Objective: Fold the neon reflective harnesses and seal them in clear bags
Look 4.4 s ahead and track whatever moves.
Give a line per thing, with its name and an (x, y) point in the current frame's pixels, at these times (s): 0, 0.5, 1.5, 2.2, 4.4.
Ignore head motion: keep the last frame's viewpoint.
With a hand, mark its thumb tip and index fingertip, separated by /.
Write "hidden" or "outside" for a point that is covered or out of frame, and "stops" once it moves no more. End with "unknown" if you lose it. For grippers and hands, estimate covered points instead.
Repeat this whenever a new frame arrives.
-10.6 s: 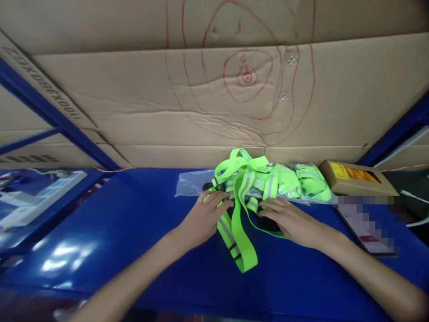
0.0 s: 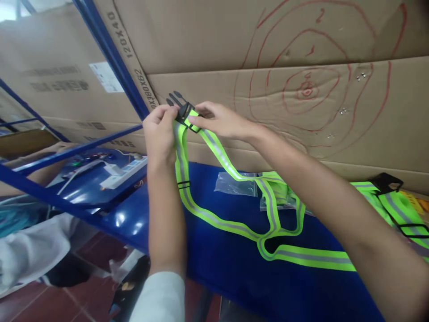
neon green reflective harness: (271, 207) (266, 205) (267, 205) (264, 215) (258, 213)
left hand: (177, 107)/(177, 113) (197, 110)/(194, 116) (191, 107)/(184, 116) (194, 103)/(186, 118) (201, 123)/(199, 122)
right hand: (187, 123)/(194, 122) (189, 127)/(200, 135) (212, 138)/(217, 149) (200, 143)/(206, 128) (239, 182)/(241, 162)

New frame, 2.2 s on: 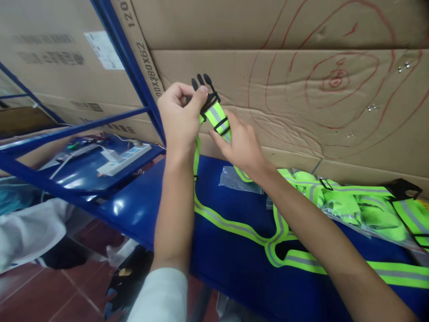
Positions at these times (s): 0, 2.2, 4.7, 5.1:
neon green reflective harness: (278, 216) (264, 212) (267, 213) (262, 201)
left hand: (209, 83)/(198, 101) (210, 110)/(209, 109) (205, 114)/(200, 112) (209, 110)/(208, 110)
right hand: (211, 132)/(217, 115) (246, 178)/(249, 157) (338, 182)/(321, 173) (209, 197)/(216, 179)

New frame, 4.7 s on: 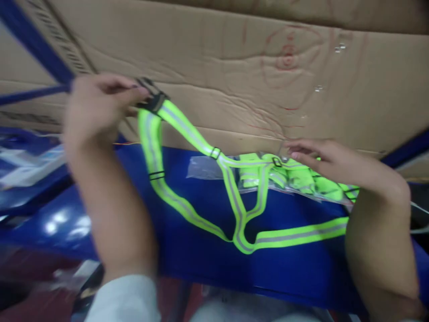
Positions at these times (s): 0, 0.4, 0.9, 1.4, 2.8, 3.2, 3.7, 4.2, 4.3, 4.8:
neon green reflective harness: (235, 197) (227, 186) (229, 178) (216, 180) (213, 180) (215, 178) (217, 199) stops
left hand: (143, 91)/(135, 88) (145, 84)/(143, 84) (121, 71)/(119, 70) (71, 63)/(80, 63) (117, 77)/(115, 79) (130, 67)/(126, 72) (146, 70)/(137, 76) (128, 82)/(123, 85) (121, 81)/(116, 85) (110, 81)/(103, 85)
right hand: (290, 158)/(278, 151) (171, 192)/(179, 171) (142, 164)/(151, 166) (163, 181)/(177, 176) (165, 190)/(186, 183) (179, 207)/(187, 188) (196, 182)/(198, 178) (191, 174)/(202, 180) (190, 171)/(199, 179) (198, 165)/(188, 176)

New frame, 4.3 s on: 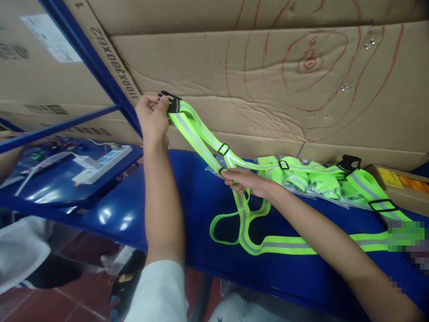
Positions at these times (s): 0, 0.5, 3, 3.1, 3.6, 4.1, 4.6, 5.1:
neon green reflective harness: (241, 202) (242, 201) (242, 201) (242, 201) (265, 207) (267, 206) (258, 210) (266, 216)
left hand: (164, 98)/(161, 102) (156, 99)/(152, 102) (261, 125)/(259, 125) (302, 149)/(303, 147) (374, 198)/(362, 191) (365, 176)/(358, 173) (352, 178)/(348, 176) (368, 164)/(361, 161)
right hand: (218, 172)/(224, 180) (225, 167)/(215, 177) (367, 199)/(386, 182) (365, 199)/(382, 183) (363, 206)/(369, 192) (368, 219)/(374, 208) (365, 246)/(378, 217) (393, 259)/(383, 272)

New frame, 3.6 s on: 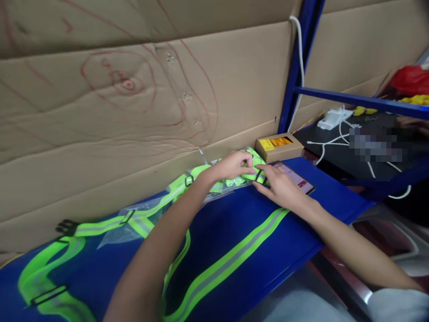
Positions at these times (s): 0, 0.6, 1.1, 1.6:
neon green reflective harness: (176, 250) (178, 247) (172, 257) (177, 262)
left hand: (257, 172)/(250, 170) (245, 159)/(242, 158) (240, 165)/(240, 162) (245, 147)/(243, 145)
right hand: (254, 184)/(254, 169) (265, 188)/(266, 175) (271, 210)/(269, 182) (282, 211)/(285, 223)

